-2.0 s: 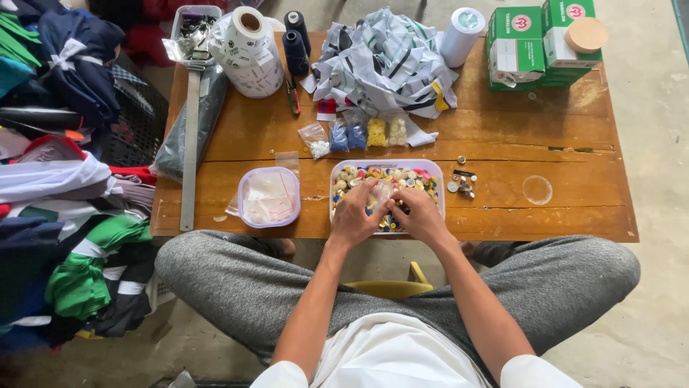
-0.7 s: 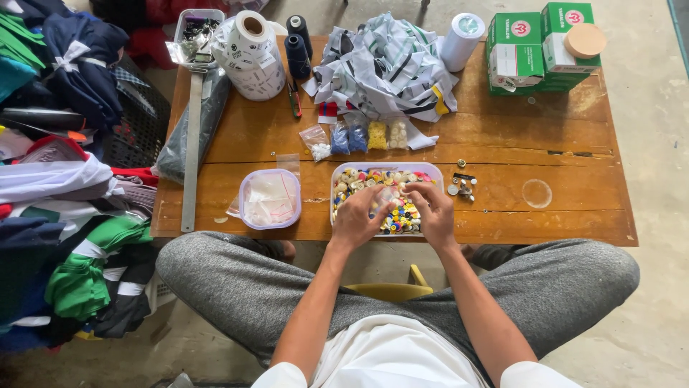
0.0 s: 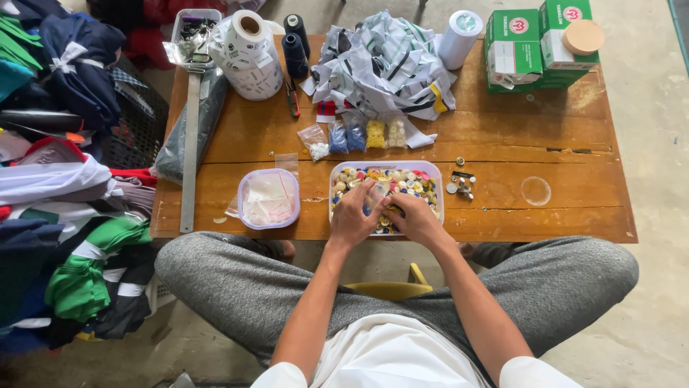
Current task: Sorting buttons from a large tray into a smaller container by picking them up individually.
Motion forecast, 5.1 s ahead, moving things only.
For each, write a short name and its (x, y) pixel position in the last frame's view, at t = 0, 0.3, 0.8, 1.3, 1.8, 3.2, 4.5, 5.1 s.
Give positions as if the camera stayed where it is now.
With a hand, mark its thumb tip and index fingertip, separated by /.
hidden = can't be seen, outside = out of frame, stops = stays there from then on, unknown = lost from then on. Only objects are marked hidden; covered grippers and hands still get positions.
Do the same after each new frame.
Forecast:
right hand: (385, 215)/(383, 206) (397, 199)/(391, 188) (396, 197)/(394, 181) (403, 191)/(395, 176) (398, 196)/(391, 188) (398, 196)/(392, 192) (392, 197)/(391, 184) (387, 214)/(385, 202)

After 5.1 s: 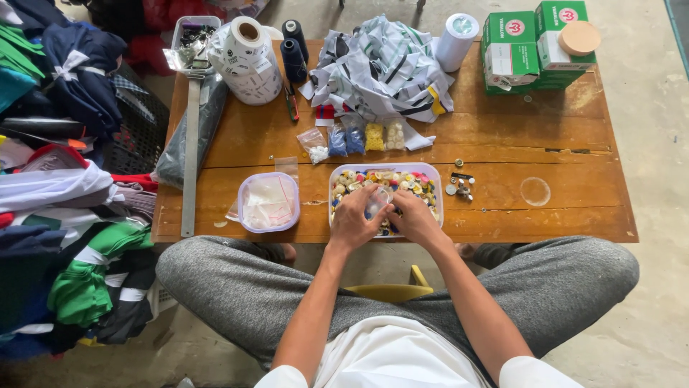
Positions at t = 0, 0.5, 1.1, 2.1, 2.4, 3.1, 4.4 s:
right hand: (387, 216)/(384, 204) (406, 185)/(392, 181) (399, 195)/(394, 177) (404, 201)/(392, 181) (401, 197)/(391, 181) (396, 192)/(392, 190) (392, 200)/(396, 190)

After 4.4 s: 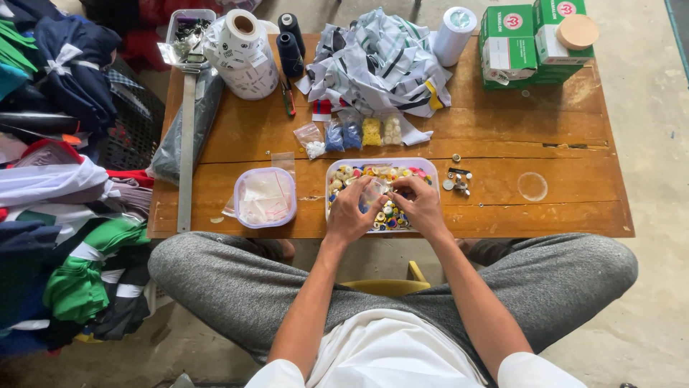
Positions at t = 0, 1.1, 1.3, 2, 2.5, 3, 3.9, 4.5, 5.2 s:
right hand: (390, 195)/(394, 184) (391, 195)/(399, 190) (396, 192)/(399, 179) (390, 188)/(388, 177) (390, 185)/(381, 179) (379, 212)/(384, 207) (394, 185)/(388, 174) (398, 184)/(391, 173) (393, 189)/(393, 176)

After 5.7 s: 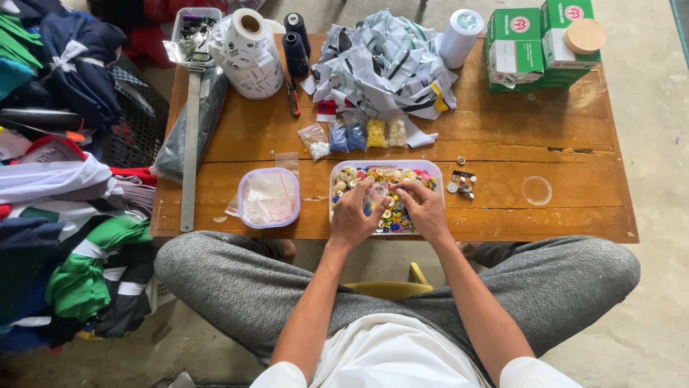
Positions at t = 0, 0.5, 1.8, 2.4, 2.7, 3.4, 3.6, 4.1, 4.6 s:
right hand: (396, 192)/(391, 186) (397, 193)/(397, 184) (395, 202)/(392, 188) (407, 204)/(398, 176) (400, 199)/(395, 177) (409, 180)/(397, 178) (406, 181)/(395, 177) (400, 192)/(394, 188) (404, 192)/(396, 182)

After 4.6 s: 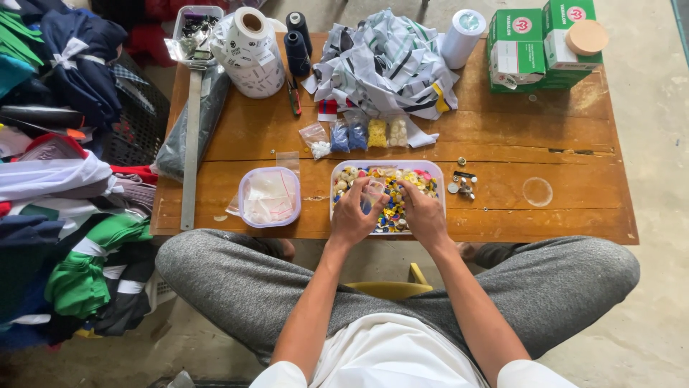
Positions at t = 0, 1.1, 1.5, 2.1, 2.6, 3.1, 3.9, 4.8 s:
small clear zip bag with blue buttons: (371, 195) (381, 199) (381, 203) (388, 196) (387, 195) (392, 193) (394, 187) (380, 196)
left hand: (389, 198)/(374, 183) (393, 207)/(383, 188) (396, 210)/(388, 189) (397, 208)/(387, 208) (391, 207)/(387, 200) (393, 205)/(394, 199) (390, 202)/(376, 178) (399, 208)/(380, 171)
right hand: (404, 192)/(396, 182) (406, 191)/(398, 185) (391, 208)/(389, 201) (402, 194)/(401, 189) (401, 195)/(399, 191) (408, 191)/(405, 186) (413, 184)/(414, 183) (389, 197)/(389, 198)

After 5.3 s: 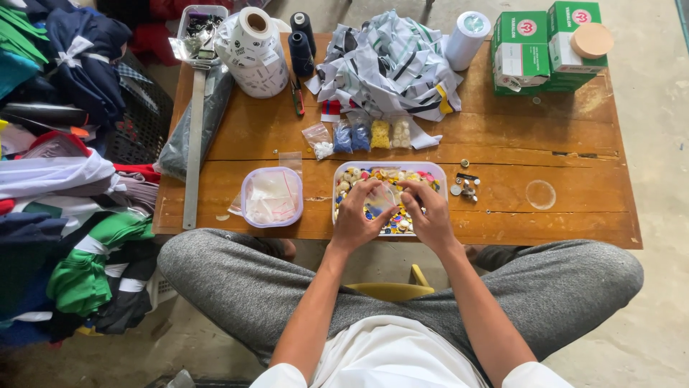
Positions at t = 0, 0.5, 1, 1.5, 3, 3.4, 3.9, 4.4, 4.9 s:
left hand: (398, 211)/(383, 183) (396, 207)/(380, 182) (397, 207)/(389, 186) (397, 207)/(388, 187) (394, 203)/(382, 183) (386, 199)/(373, 179) (388, 198)/(374, 180) stops
right hand: (404, 191)/(397, 183) (408, 200)/(399, 187) (400, 199)/(402, 188) (397, 197)/(393, 188) (393, 193)/(394, 178) (381, 216)/(381, 205) (402, 189)/(394, 176) (396, 194)/(394, 185) (402, 200)/(398, 195)

